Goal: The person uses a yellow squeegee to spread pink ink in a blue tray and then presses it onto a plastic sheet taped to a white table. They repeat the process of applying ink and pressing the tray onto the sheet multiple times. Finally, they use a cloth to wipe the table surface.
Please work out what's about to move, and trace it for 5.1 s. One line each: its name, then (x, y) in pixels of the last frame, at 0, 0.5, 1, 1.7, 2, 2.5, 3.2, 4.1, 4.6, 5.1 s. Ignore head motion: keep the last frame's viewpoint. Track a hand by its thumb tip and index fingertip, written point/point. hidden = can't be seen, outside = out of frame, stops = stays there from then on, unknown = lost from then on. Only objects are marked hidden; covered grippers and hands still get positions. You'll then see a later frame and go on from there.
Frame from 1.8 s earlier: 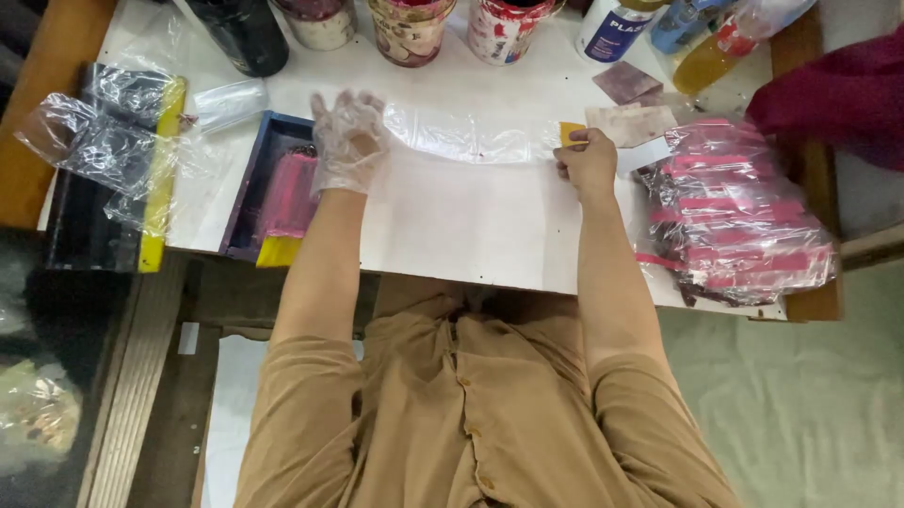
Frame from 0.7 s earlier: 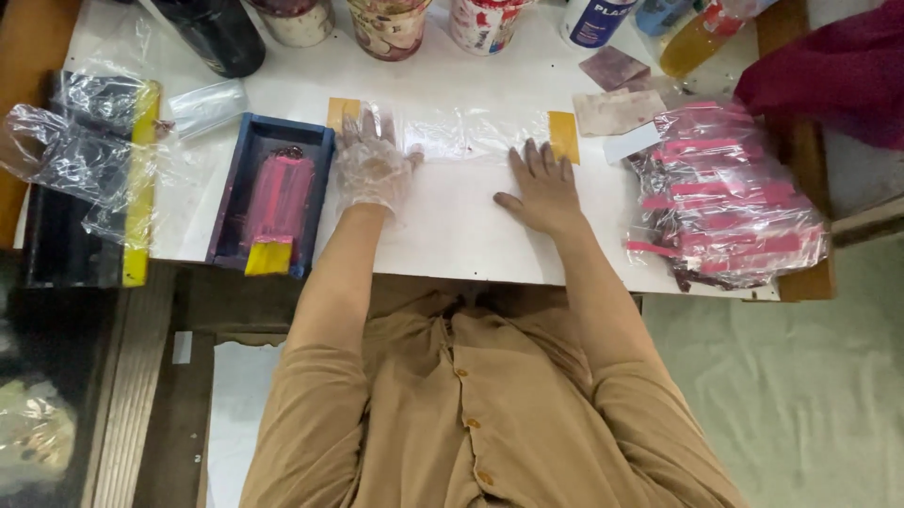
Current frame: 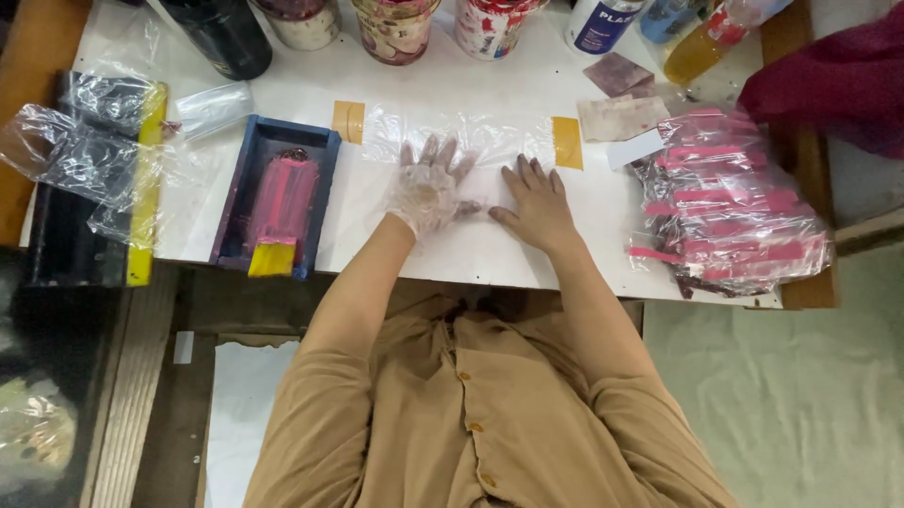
left hand: (479, 206)/(473, 157) (532, 205)/(508, 141) (550, 200)/(555, 145) (490, 159)/(456, 114) (426, 136)/(384, 94) (478, 190)/(468, 128) (559, 179)/(542, 123) (450, 136)/(406, 94) (427, 141)/(411, 100) (423, 134)/(408, 101)
right hand: (490, 209)/(505, 170) (559, 183)/(577, 161) (574, 183)/(567, 176) (573, 177)/(573, 170) (572, 176)/(574, 171) (571, 175)/(576, 166) (590, 180)/(598, 159) (577, 165)/(591, 154) (516, 138)/(536, 120) (455, 128)/(483, 104)

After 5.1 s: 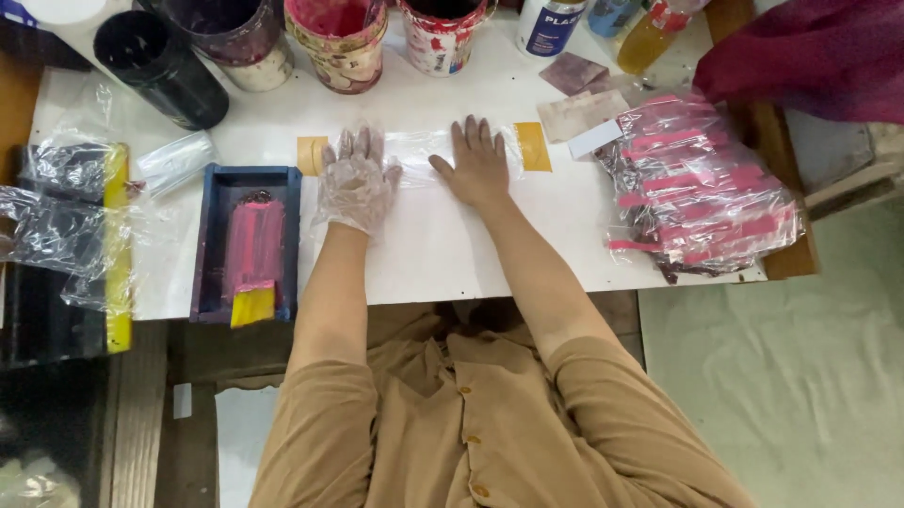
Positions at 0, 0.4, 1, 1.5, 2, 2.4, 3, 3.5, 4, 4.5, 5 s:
left hand: (398, 165)/(380, 135) (397, 165)/(356, 128) (402, 162)/(364, 129) (391, 154)/(343, 128) (446, 180)/(403, 136) (531, 184)/(500, 129) (530, 190)/(494, 137) (539, 191)/(510, 139) (518, 174)/(485, 129) (386, 154)/(335, 128) (488, 218)/(453, 164)
right hand: (430, 155)/(454, 126) (466, 153)/(501, 122) (468, 155)/(490, 120) (483, 149)/(503, 131) (520, 142)/(524, 122) (556, 151)/(553, 136) stops

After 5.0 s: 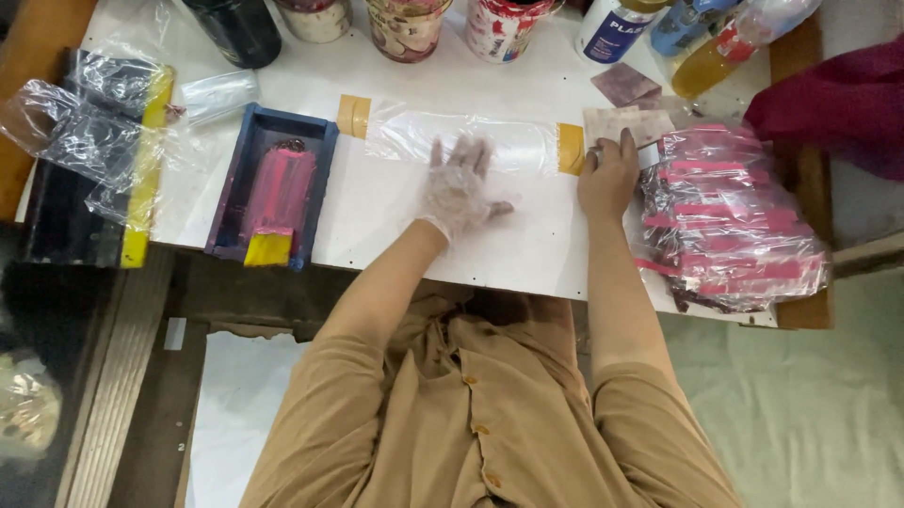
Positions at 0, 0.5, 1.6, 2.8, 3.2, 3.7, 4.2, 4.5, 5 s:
blue screen-printing tray: (274, 185) (274, 185) (490, 137) (543, 143) (549, 149) stops
left hand: (515, 209)/(490, 149) (406, 147)/(378, 135) (459, 157)/(445, 153) (528, 192)/(500, 142) (505, 239)/(510, 148) (526, 228)/(510, 137) (524, 223)/(517, 139) (526, 222)/(521, 139) (524, 216)/(516, 145)
right hand: (592, 155)/(599, 142) (504, 145)/(508, 132) (531, 164)/(537, 143) (569, 189)/(566, 180) (581, 196)/(582, 181) (582, 200)/(583, 193) stops

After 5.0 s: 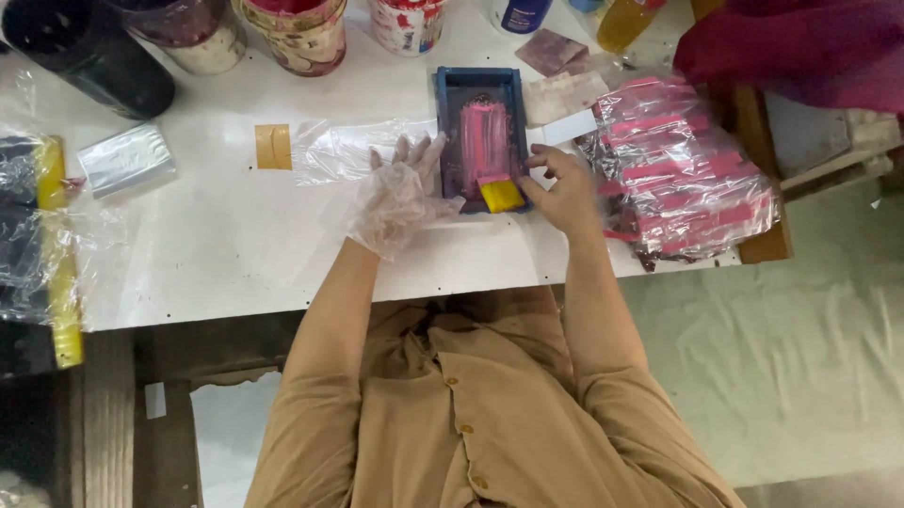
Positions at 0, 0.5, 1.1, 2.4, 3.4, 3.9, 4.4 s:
yellow squeegee: (500, 195) (495, 195) (487, 161) (498, 128) (485, 109) stops
left hand: (467, 213)/(443, 139) (461, 200)/(447, 95) (457, 208)/(453, 101) (427, 162)/(454, 104) (431, 182)/(453, 110) (431, 172)/(454, 107) (439, 181)/(455, 109)
right hand: (521, 181)/(528, 168) (507, 225)/(501, 199) (507, 158)/(507, 164) (505, 119)/(516, 105) (497, 112)/(499, 91) (505, 111)/(508, 112) (498, 101)/(500, 113)

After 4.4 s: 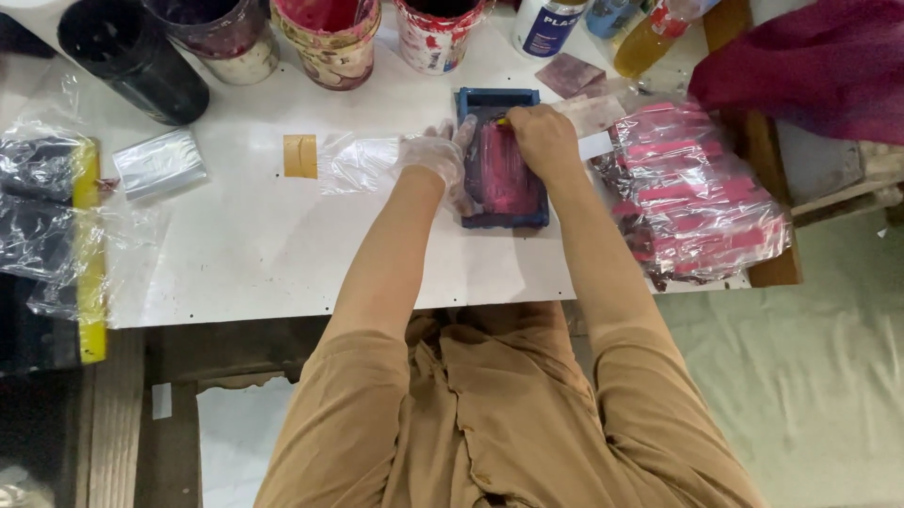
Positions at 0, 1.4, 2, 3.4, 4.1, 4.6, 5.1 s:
yellow squeegee: (506, 121) (509, 123) (507, 154) (500, 162) (511, 150) (531, 145) (506, 171)
left hand: (458, 189)/(476, 121) (459, 187)/(476, 120) (459, 199)/(475, 122) (448, 195)/(476, 120) (473, 217)/(468, 119) stops
right hand: (517, 115)/(518, 127) (523, 121)/(516, 130) (523, 158)/(513, 152) (506, 168)/(505, 154) (516, 152)/(513, 137) (538, 149)/(538, 137) (511, 173)/(502, 159)

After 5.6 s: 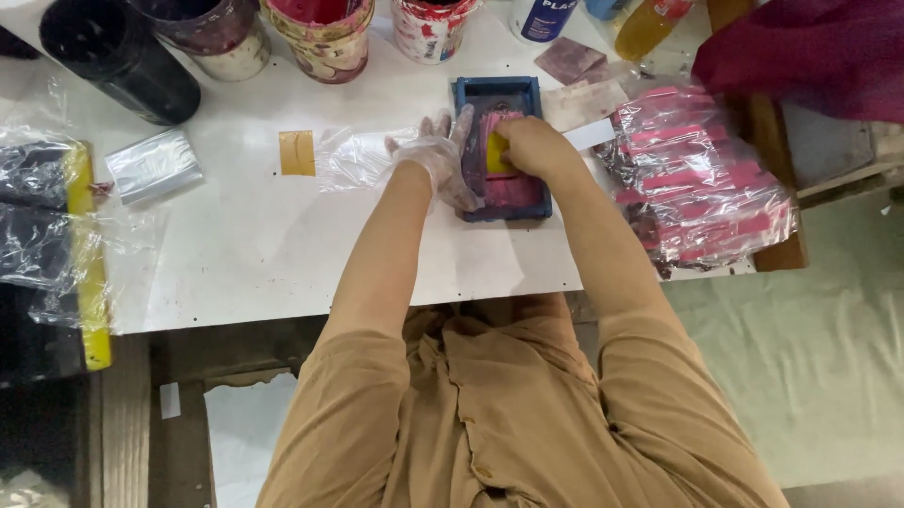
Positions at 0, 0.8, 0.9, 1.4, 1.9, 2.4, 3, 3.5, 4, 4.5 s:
yellow squeegee: (499, 152) (499, 103) (498, 103) (508, 108) (495, 129) (495, 160) (501, 112) (496, 133) (505, 191) (493, 118)
right hand: (504, 159)/(498, 140) (505, 107)/(500, 91) (504, 107)/(499, 90) (518, 106)/(514, 101) (504, 125)/(501, 131) (511, 160)/(506, 167) (515, 112)/(511, 111) (506, 134)/(504, 143) (523, 194)/(518, 197) (500, 114)/(501, 124)

